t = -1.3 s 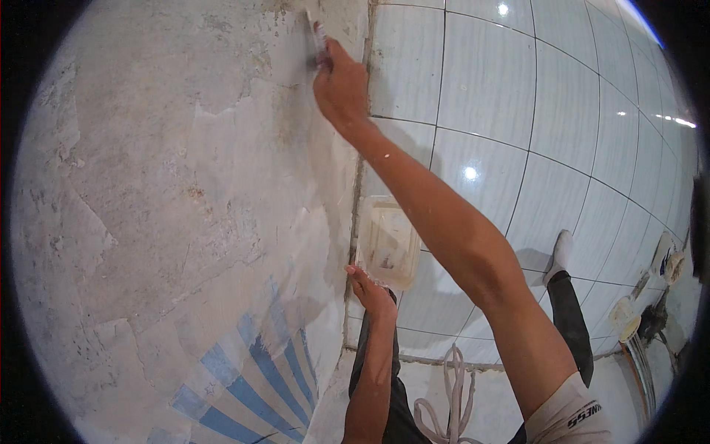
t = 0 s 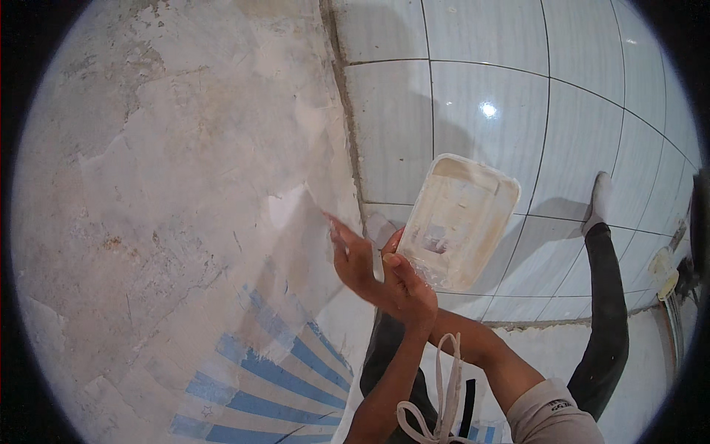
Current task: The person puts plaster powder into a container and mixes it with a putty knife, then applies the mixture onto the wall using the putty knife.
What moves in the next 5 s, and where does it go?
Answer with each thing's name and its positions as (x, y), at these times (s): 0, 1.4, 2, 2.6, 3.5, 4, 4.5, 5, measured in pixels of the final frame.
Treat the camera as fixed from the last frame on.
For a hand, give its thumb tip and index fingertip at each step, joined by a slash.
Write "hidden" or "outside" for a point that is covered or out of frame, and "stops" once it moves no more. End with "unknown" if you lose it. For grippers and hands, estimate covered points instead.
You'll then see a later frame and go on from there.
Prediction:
red-handled putty knife: (322, 213) (338, 105) (373, 147) (358, 125) (201, 39) (127, 138) (143, 315) (73, 272)
white rectangular plastic container: (458, 224) (426, 216) (463, 222) (437, 220) (383, 221) (402, 188) (419, 229) (391, 237)
left hand: (394, 259)/(404, 239) (357, 269)/(369, 241) (389, 277)/(386, 247) (366, 274)/(372, 242) (345, 250)/(352, 235) (355, 256)/(369, 241) (382, 271)/(392, 257) (375, 299)/(378, 274)
right hand: (335, 236)/(330, 219) (347, 114)/(345, 110) (378, 153)/(374, 147) (364, 135)/(361, 129) (241, 71)/(230, 43) (165, 155)/(153, 127) (196, 339)/(149, 320) (124, 294)/(77, 284)

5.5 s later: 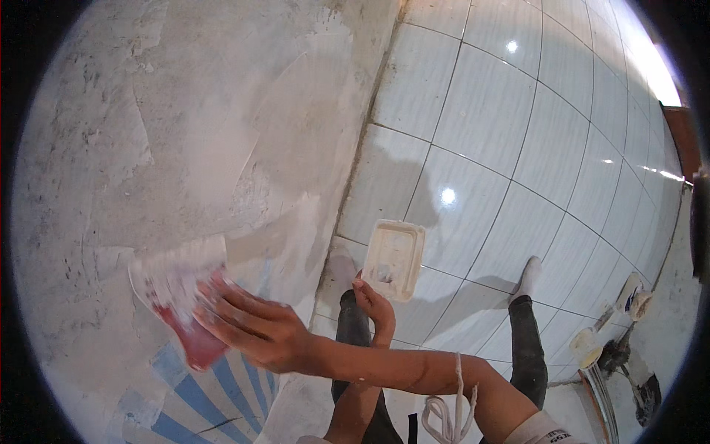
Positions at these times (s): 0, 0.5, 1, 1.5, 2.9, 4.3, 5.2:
red-handled putty knife: (183, 297) (253, 119) (232, 215) (241, 182) (404, 227) (324, 183) (349, 161)
white rectangular plastic container: (394, 260) (396, 257) (392, 261) (386, 259) (443, 278) (404, 254) (405, 254)
left hand: (357, 282)/(367, 271) (364, 280)/(366, 275) (354, 283)/(364, 273) (353, 285)/(348, 281) (407, 273)/(401, 262) (354, 261)/(357, 254) (349, 263)/(357, 253)
right hand: (230, 323)/(204, 308) (286, 181)/(271, 138) (259, 276)/(245, 241) (272, 233)/(263, 197) (411, 241)/(410, 237) (319, 215)/(328, 195) (341, 188)/(344, 172)

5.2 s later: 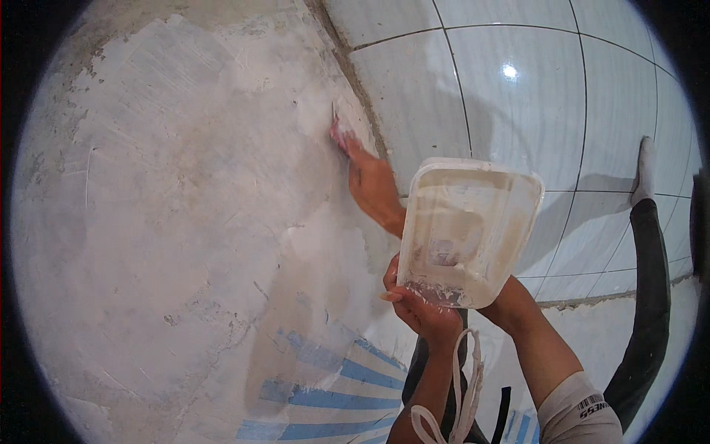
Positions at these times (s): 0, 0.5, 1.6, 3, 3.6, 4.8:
red-handled putty knife: (342, 127) (358, 140) (367, 127) (345, 150) (359, 110) (434, 151)
white rectangular plastic container: (468, 233) (453, 237) (469, 234) (476, 233) (473, 234) (504, 236)
left hand: (386, 293)/(403, 255) (372, 302)/(389, 267) (391, 292)/(405, 256) (440, 284)/(403, 257) (387, 298)/(404, 260) (433, 280)/(439, 246)
right hand: (354, 164)/(346, 143) (363, 163)/(359, 135) (377, 149)/(374, 127) (359, 184)/(353, 153) (370, 137)/(364, 112) (463, 155)/(446, 144)

